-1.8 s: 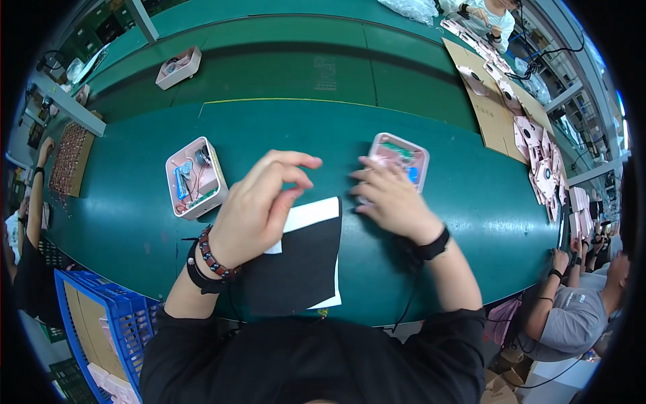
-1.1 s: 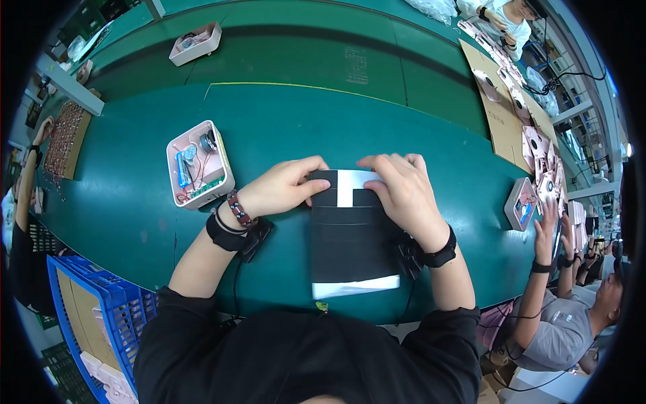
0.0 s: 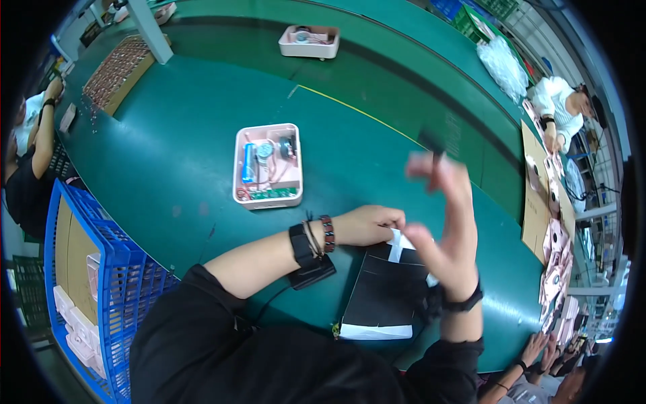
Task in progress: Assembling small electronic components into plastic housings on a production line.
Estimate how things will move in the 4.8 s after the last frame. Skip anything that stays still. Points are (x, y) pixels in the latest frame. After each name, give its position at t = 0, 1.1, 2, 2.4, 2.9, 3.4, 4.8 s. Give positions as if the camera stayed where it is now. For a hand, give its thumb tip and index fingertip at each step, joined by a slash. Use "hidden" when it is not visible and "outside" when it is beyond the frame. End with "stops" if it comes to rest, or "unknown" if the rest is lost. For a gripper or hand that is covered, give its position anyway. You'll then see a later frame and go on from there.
pink plastic housing with electronics: (309, 41) (404, 181) (438, 246) stops
sheet of black tape strips: (386, 288) (353, 296) (374, 301) (382, 294) (390, 295) (391, 294) (395, 293)
small black tape strip: (432, 142) hidden (464, 204) (451, 205) (452, 204) (450, 206) (440, 235)
left hand: (392, 234)/(399, 234) (381, 266)/(383, 260) (426, 247)/(424, 239) (427, 238)/(424, 231) (431, 242)/(429, 237) (432, 238)/(426, 235) (435, 233)/(429, 235)
right hand: (389, 226)/(419, 162) (410, 205)/(385, 175) (443, 247)/(466, 214) (432, 253)/(453, 216) (435, 244)/(454, 212) (439, 244)/(453, 215) (440, 236)/(444, 232)

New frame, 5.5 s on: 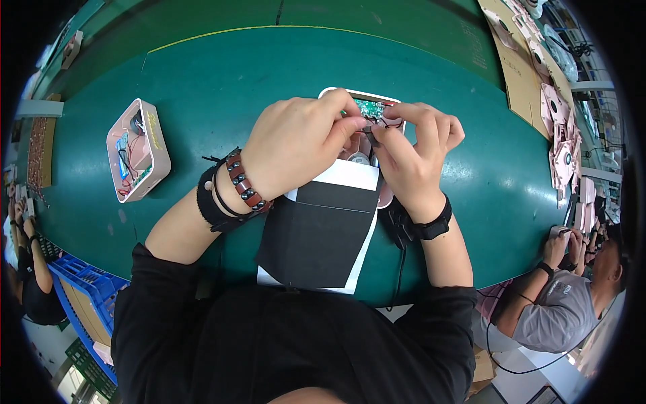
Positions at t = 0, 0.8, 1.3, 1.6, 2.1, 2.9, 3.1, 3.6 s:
left hand: (355, 119)/(346, 126) (351, 124)/(348, 122) (353, 129)/(356, 127) (351, 130)/(354, 126) (353, 135)/(352, 129) (350, 127)/(345, 122) (353, 124)/(341, 119) (362, 126)/(352, 118)
right hand: (377, 135)/(382, 140) (377, 131)/(378, 129) (374, 132)/(378, 129) (376, 129)/(377, 125) (372, 131)/(376, 126) (370, 131)/(371, 112) (372, 129)/(370, 117) (370, 128)/(370, 121)

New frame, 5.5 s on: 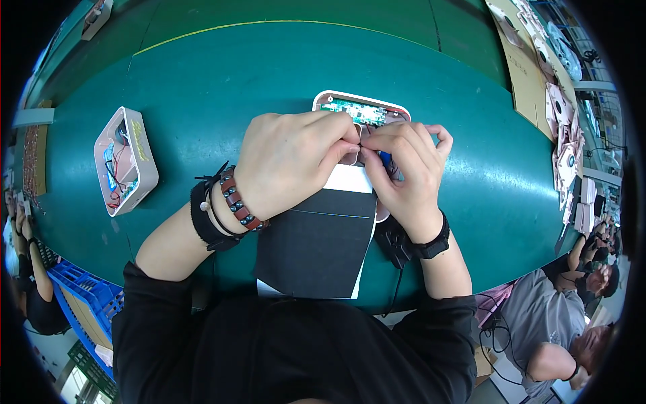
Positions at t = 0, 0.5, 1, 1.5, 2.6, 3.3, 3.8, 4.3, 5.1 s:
pink plastic housing with electronics: (360, 146) (357, 155) (355, 202) (551, 207) hidden hidden hidden hidden hidden
pink plastic housing with electronics: (125, 162) (125, 162) (125, 162) (125, 162) (125, 162) (125, 162) (125, 162) (125, 162) (341, 177)
sheet of black tape strips: hidden (318, 232) (266, 259) (269, 262) (310, 291) (312, 294) (317, 291) (244, 273) (257, 287)
small black tape strip: hidden hidden hidden hidden hidden (312, 243) (315, 255) (411, 126) (346, 138)
right hand: (369, 150)/(371, 147) (367, 135)/(368, 134) (321, 189)/(309, 168) (397, 111)/(379, 76) (369, 242)/(376, 225) (316, 242)/(325, 239) (320, 257)/(324, 263) (379, 202)/(416, 134) (361, 201)/(349, 155)

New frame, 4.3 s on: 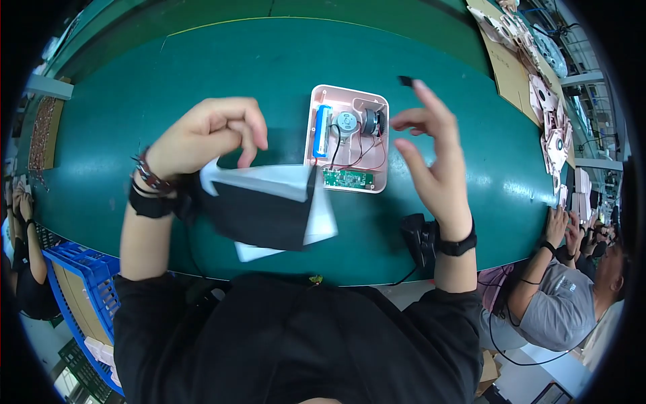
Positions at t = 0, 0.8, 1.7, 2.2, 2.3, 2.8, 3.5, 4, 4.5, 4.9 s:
sheet of black tape strips: (264, 209) (273, 236) (280, 233) stops
small black tape strip: (407, 81) (357, 101) (348, 100) (355, 152) (352, 153) (356, 149) (359, 153) (360, 157) (361, 151) (357, 156)
left hand: (237, 131)/(253, 135) (341, 164)/(336, 155) (345, 154)/(337, 152) (342, 155)/(335, 151) (342, 155)/(335, 151) (345, 157)/(339, 154) (349, 154)/(348, 151) (349, 156)/(348, 155) (347, 156)/(346, 151) (344, 157)/(340, 150)
right hand: (387, 148)/(411, 84) (369, 162)/(361, 107) (356, 151)/(354, 107) (359, 151)/(363, 147) (356, 152)/(361, 149) (366, 146)/(369, 140) (370, 159)/(368, 156) (367, 159)/(371, 152) (363, 159)/(369, 146) (359, 162)/(361, 153)

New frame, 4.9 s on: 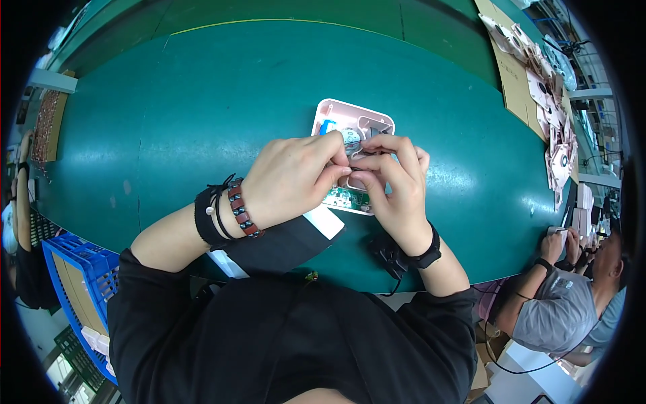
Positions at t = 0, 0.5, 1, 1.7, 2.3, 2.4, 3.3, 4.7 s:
pink plastic housing with electronics: (351, 157) (354, 156) (352, 157) (352, 169) (352, 163) (351, 160) (520, 153) (520, 153)
sheet of black tape strips: (278, 241) (276, 242) (280, 243) (292, 244) (288, 252) (283, 255) (250, 184) (319, 233)
small black tape strip: (354, 168) hidden hidden (349, 181) hidden hidden hidden hidden
left hand: (341, 168)/(337, 161) (343, 169)/(340, 164) (345, 177)/(342, 172) (341, 183)/(336, 178) (338, 181)/(335, 180) (329, 182)/(331, 177) (247, 65)/(264, 89) (319, 141)/(314, 131)
right hand: (357, 174)/(358, 164) (354, 167)/(363, 168) (364, 178)/(366, 186) (358, 188)/(360, 187) (361, 185)/(356, 182) (368, 186)/(366, 177) (337, 3)/outside (370, 177)/(370, 142)

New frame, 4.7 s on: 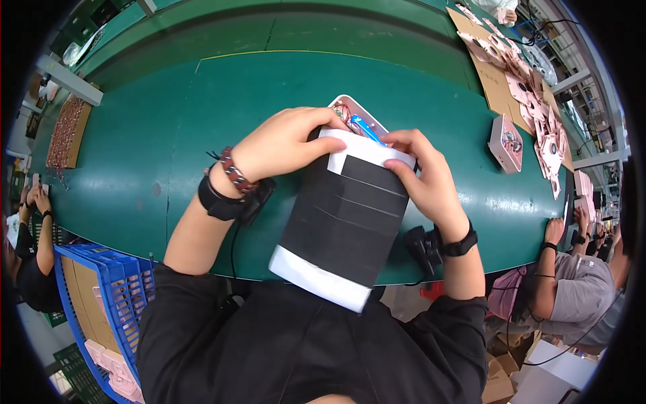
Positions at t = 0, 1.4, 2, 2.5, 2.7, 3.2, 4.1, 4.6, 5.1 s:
pink plastic housing with electronics: (355, 123) (355, 123) (355, 123) (336, 177) (336, 174) (331, 175) (334, 175) (335, 180) (339, 181)
sheet of black tape strips: (345, 217) (361, 224) (221, 207) (286, 228) (285, 236) (286, 238) (286, 234) (288, 235) (292, 233)
small black tape strip: hidden (346, 187) (414, 90) (375, 142) (365, 122) (319, 114) (317, 118) (331, 152) (346, 145)
left hand: (342, 136)/(337, 131) (341, 188)/(338, 185) (233, 89)/(245, 93) (331, 172)/(327, 146) (332, 184)/(324, 161) (327, 174)/(317, 161) (325, 169)/(316, 166) (321, 171)/(318, 168) (325, 178)/(328, 173)
right hand: (384, 168)/(381, 138) (354, 189)/(358, 184) (391, 142)/(415, 96) (365, 202)/(374, 148) (361, 177)/(364, 123) (353, 154)/(322, 120) (343, 162)/(320, 122) (348, 182)/(333, 150) (344, 180)/(345, 145)

